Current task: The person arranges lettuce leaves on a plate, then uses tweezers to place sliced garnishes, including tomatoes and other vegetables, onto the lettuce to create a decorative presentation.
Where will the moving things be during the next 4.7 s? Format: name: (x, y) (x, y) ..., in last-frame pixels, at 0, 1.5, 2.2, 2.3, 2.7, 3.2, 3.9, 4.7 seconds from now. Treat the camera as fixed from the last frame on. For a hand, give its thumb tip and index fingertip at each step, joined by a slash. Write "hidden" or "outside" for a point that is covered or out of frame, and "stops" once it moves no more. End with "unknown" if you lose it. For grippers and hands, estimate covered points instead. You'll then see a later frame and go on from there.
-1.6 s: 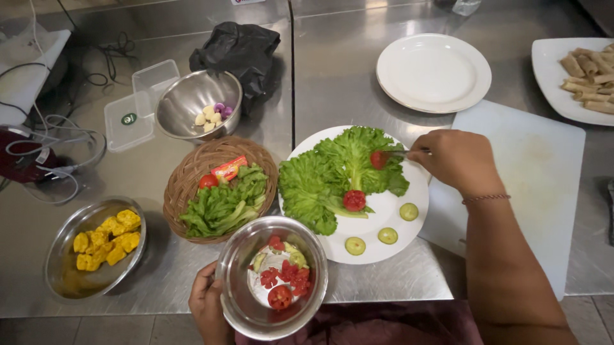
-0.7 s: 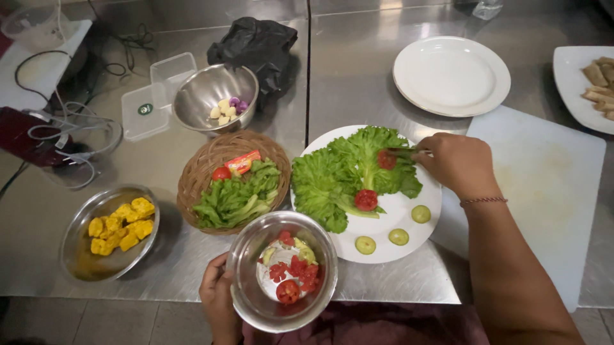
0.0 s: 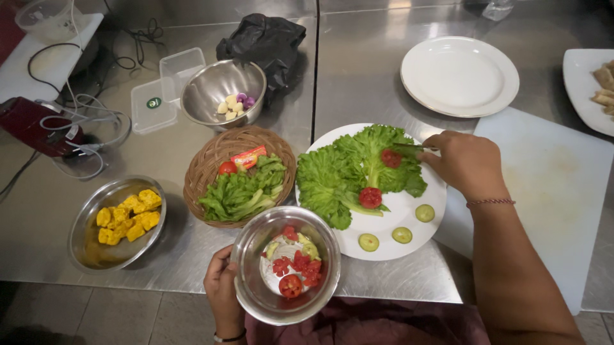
small steel garnish bowl: (286, 265) (297, 252) stops
metal tweezers: (414, 148) (301, 263) (311, 251) (320, 257) (313, 273) (311, 262) (311, 272) (290, 258)
left hand: (232, 263)/(237, 247) (246, 250)/(248, 240) stops
right hand: (421, 158)/(428, 150) (310, 266)/(304, 251) (317, 253)/(315, 239) (325, 263)/(324, 246) (328, 268)/(328, 266) (323, 262)/(324, 256) (322, 277)/(291, 238) (313, 255)/(300, 249)

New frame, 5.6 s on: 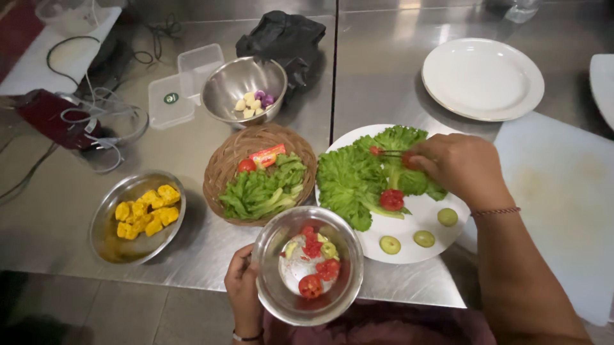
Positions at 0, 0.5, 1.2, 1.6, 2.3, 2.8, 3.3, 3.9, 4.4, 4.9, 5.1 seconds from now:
metal tweezers: (399, 153) (390, 157) (389, 160) (406, 137) (337, 252) (334, 268) (341, 251) (385, 169) (366, 184) (369, 191) (362, 192)
tiny red tomato slice: hidden hidden hidden hidden (314, 280) (314, 280) (314, 280) (358, 175) (348, 190) (340, 203) (340, 203)
right hand: (412, 159)/(413, 156) (400, 162)/(403, 156) (400, 163)/(403, 158) (412, 149)/(416, 138) (341, 260)/(333, 246) (344, 265)/(321, 242) (351, 255)/(350, 241) (395, 173)/(400, 161) (376, 188)/(379, 178) (382, 192)/(378, 181) (377, 195)/(382, 189)

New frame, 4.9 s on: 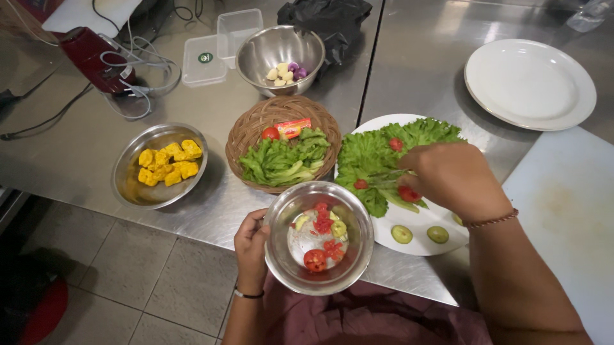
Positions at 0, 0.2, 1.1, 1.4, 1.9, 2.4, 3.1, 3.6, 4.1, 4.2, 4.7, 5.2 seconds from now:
metal tweezers: (392, 178) (385, 178) (349, 234) (348, 235) (343, 231) (388, 207) (412, 225) (436, 227) (437, 234) (427, 229) (418, 225) (424, 225)
pale green ring slice: (339, 228) (339, 228) (339, 228) (339, 228) (338, 234) (364, 211) (384, 235) (382, 234) (382, 234) (382, 234) (388, 236) (383, 230)
round green slice: (402, 234) (402, 234) (402, 234) (402, 234) (402, 234) (402, 234) (402, 234) (402, 234) (414, 245) (411, 240) stops
right hand: (406, 181)/(403, 169) (399, 183)/(406, 179) (355, 244)/(349, 230) (357, 236)/(364, 221) (362, 230)/(366, 225) (398, 212)/(401, 202) (424, 233)/(427, 224) (445, 233)/(449, 221) (449, 242)/(451, 232) (437, 238)/(439, 228) (435, 237)/(434, 224) (434, 232)/(434, 221)

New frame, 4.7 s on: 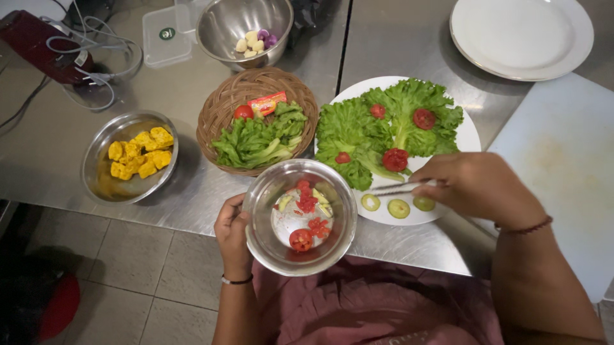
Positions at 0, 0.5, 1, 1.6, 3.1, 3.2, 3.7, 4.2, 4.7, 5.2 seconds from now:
metal tweezers: (400, 188) (407, 187) (411, 165) (319, 193) (408, 179) (410, 178) (411, 181) (418, 182) (423, 182) (427, 177)
thin green vegetable piece: (321, 200) (321, 200) (321, 200) (322, 196) (388, 177) (388, 177) (394, 180) (399, 179) (405, 178) (406, 174)
left hand: (245, 214)/(249, 196) (246, 210)/(251, 194) (250, 206)/(253, 194) (256, 207)/(258, 192) (251, 204)/(253, 191) stops
right hand: (418, 198)/(416, 185) (417, 193)/(417, 182) (427, 174)/(426, 154) (346, 201)/(347, 195) (415, 189)/(426, 181) (422, 187)/(432, 179) (421, 188)/(431, 180) (430, 191)/(442, 185) (437, 190)/(442, 180) (444, 184)/(453, 176)

